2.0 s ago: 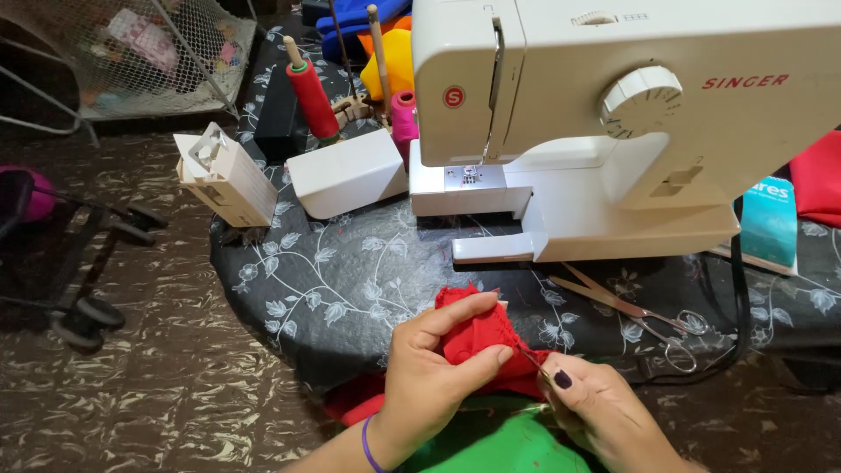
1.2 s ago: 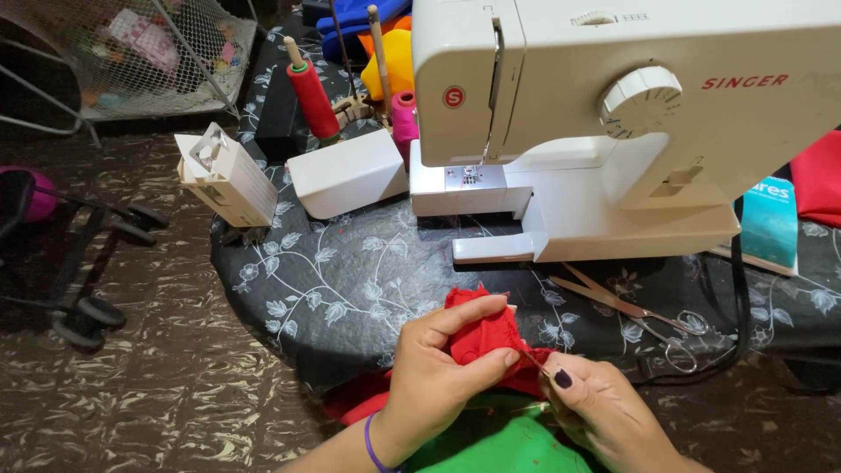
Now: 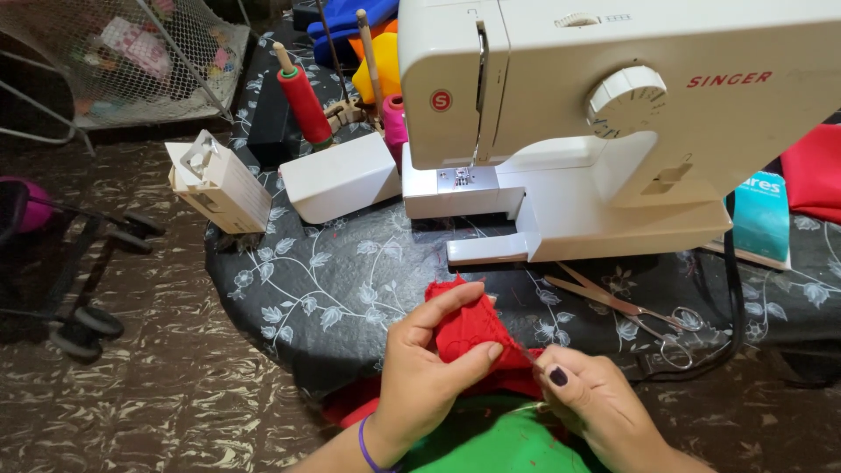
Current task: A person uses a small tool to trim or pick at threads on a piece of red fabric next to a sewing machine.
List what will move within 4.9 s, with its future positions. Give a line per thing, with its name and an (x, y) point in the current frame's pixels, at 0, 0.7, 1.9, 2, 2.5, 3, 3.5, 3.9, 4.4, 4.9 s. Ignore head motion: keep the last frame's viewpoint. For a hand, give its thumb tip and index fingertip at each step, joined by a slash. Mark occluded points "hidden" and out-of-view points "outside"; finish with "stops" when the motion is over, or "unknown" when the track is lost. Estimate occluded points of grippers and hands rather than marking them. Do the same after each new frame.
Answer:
red fabric piece: (470, 334) (483, 344) (494, 351) (488, 346) (489, 356) (493, 358) (499, 359) (497, 365) (486, 354) (492, 363)
small gold thread snips: (540, 368) (567, 365) (590, 347) (634, 330) (564, 341) (571, 342) (607, 325) (564, 342) (572, 336) (560, 352)
left hand: (498, 348)/(482, 290) (505, 358)/(500, 301) (506, 360)/(504, 311) (495, 356)/(491, 304) (504, 362)/(508, 318) (506, 363)/(509, 322) (506, 369)/(509, 323) (509, 372)/(517, 328) (503, 367)/(502, 314) (488, 341)/(506, 344)
right hand: (547, 365)/(563, 404) (521, 364)/(528, 343) (550, 342)/(552, 350) (589, 335)/(591, 331) (515, 352)/(523, 349) (522, 353)/(528, 342) (564, 322)/(564, 323) (522, 351)/(526, 358) (534, 345)/(523, 341) (529, 355)/(527, 364)

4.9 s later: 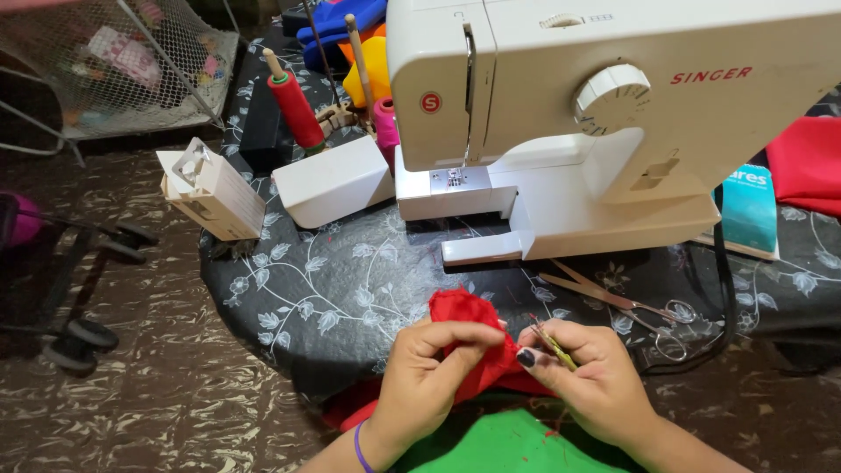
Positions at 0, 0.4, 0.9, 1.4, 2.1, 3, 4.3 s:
red fabric piece: (489, 363) (466, 339) (465, 339) (464, 340) (465, 345) (465, 345) (474, 354)
small gold thread snips: (556, 349) (527, 364) (526, 363) (526, 363) (524, 360) (525, 360) (541, 348)
left hand: (484, 340)/(502, 343) (493, 342)/(483, 318) (493, 341)/(485, 318) (494, 340)/(484, 320) (496, 342)/(491, 324) (496, 345)/(490, 320) (499, 350)/(499, 323)
right hand: (526, 353)/(524, 362) (535, 368)/(526, 398) (534, 368)/(538, 398) (533, 370)/(538, 399) (528, 367)/(529, 390) (531, 367)/(539, 395) (511, 346)/(510, 339)

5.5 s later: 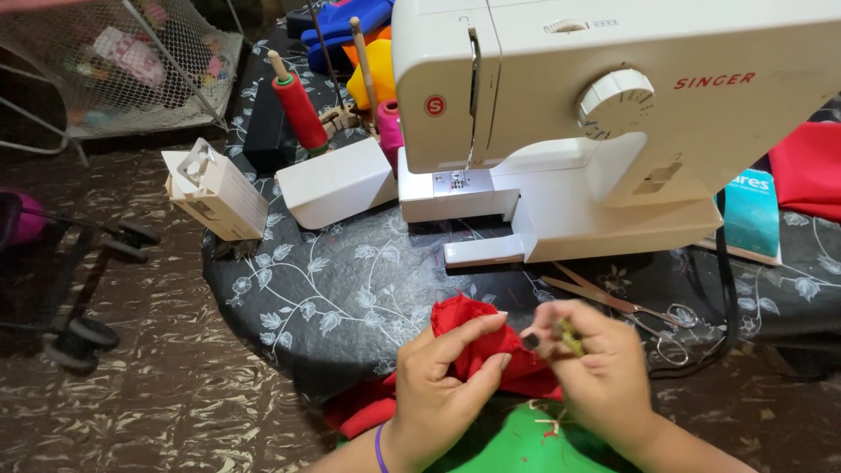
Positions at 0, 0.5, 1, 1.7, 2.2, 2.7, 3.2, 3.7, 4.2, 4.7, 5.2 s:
red fabric piece: (481, 348) (483, 346) (482, 353) (479, 341) (491, 354) (469, 338) (462, 335) (466, 340) stops
small gold thread snips: (568, 338) (564, 342) (550, 349) (576, 340) (589, 331) (548, 356) (523, 366) stops
left hand: (504, 354)/(499, 318) (507, 351)/(499, 317) (506, 353)/(504, 320) (498, 350)/(492, 309) (494, 344)/(492, 338) (500, 349)/(486, 316) (491, 343)/(479, 309) (492, 341)/(485, 312) (497, 345)/(490, 312) (496, 349)/(488, 313) (490, 347)/(479, 308)
right hand: (549, 346)/(532, 333) (521, 350)/(526, 338) (535, 356)/(525, 330) (531, 351)/(533, 341) (546, 331)/(549, 339) (514, 361)/(520, 373) (530, 359)/(525, 402) (532, 361)/(530, 405) (536, 359)/(531, 398) stops

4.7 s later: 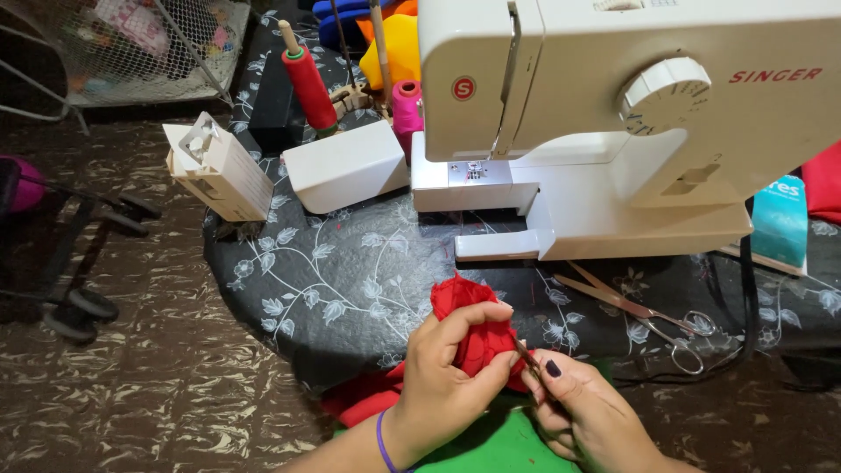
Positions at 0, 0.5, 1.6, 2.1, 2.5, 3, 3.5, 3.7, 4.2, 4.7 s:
small gold thread snips: (535, 368) (537, 367) (534, 366) (536, 366) (537, 365) (535, 364) (533, 370) (534, 368) (560, 338) (558, 344)
right hand: (545, 358)/(540, 395) (548, 357)/(542, 398) (544, 356)/(541, 398) (543, 357)/(542, 397) (543, 353)/(544, 396) (543, 355)/(547, 395) (543, 361)/(540, 403) (543, 358)/(542, 399) (529, 347)/(516, 340) (536, 351)/(524, 348)

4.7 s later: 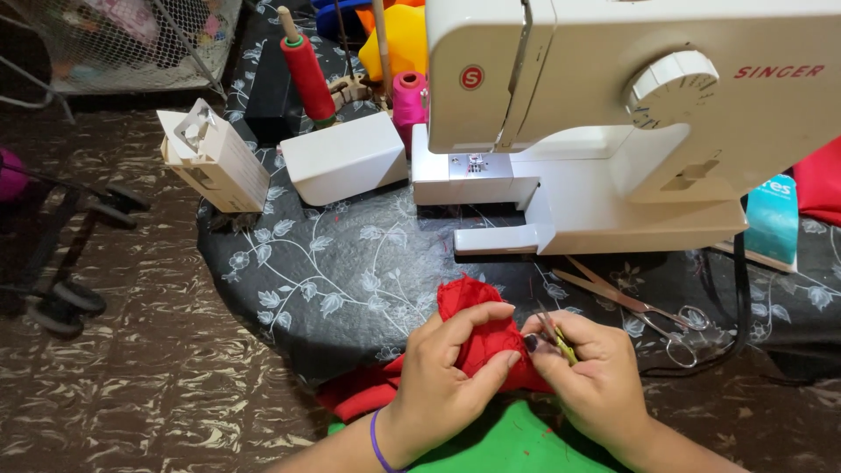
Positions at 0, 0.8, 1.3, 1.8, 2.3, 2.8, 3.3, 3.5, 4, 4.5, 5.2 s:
red fabric piece: (488, 340) (479, 339) (475, 328) (476, 328) (480, 336) (485, 335) (475, 326) stops
small gold thread snips: (560, 340) (535, 361) (529, 348) (528, 345) (530, 350) (553, 355) (531, 351) (533, 351) (533, 347) (531, 353) (561, 343)
left hand: (512, 352)/(506, 310) (492, 329)/(499, 316) (497, 324)/(496, 305) (501, 330)/(501, 309) (505, 337)/(507, 314) (509, 340)/(510, 313) (504, 328)/(500, 305) stops
right hand: (537, 347)/(525, 344) (542, 372)/(527, 390) (533, 361)/(523, 372) (532, 357)/(526, 373) (540, 354)/(552, 387) (567, 346)/(560, 383) (544, 358)/(541, 384) (546, 358)/(543, 387) (546, 353)/(541, 380) (542, 358)/(538, 384) (524, 352)/(533, 327)

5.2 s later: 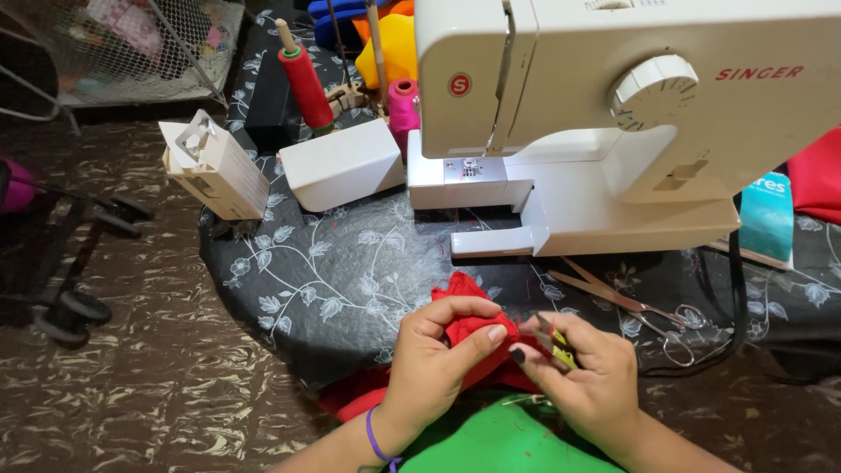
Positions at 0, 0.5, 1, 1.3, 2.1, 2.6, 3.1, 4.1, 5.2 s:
red fabric piece: (476, 331) (454, 343) (400, 371) (443, 378) (493, 388) (428, 368) (483, 378) (492, 360) (472, 350)
small gold thread snips: (557, 344) (555, 337) (613, 343) (593, 328) (551, 356) (562, 371) (558, 385) (560, 462) (569, 472)
left hand: (501, 331)/(495, 315) (423, 278)/(423, 264) (337, 291)/(355, 279) (451, 301)/(470, 298) (510, 358)/(510, 346) (263, 209)/(284, 219) (474, 366)/(474, 338) (507, 389)/(510, 363) (524, 390)/(528, 376)
right hand: (521, 354)/(529, 328) (526, 341)/(529, 354) (577, 343)/(578, 353) (565, 333)/(552, 350) (502, 383)/(478, 354) (519, 399)/(496, 359) (531, 380)/(508, 377) (549, 417)/(553, 393) (560, 419)/(558, 400)

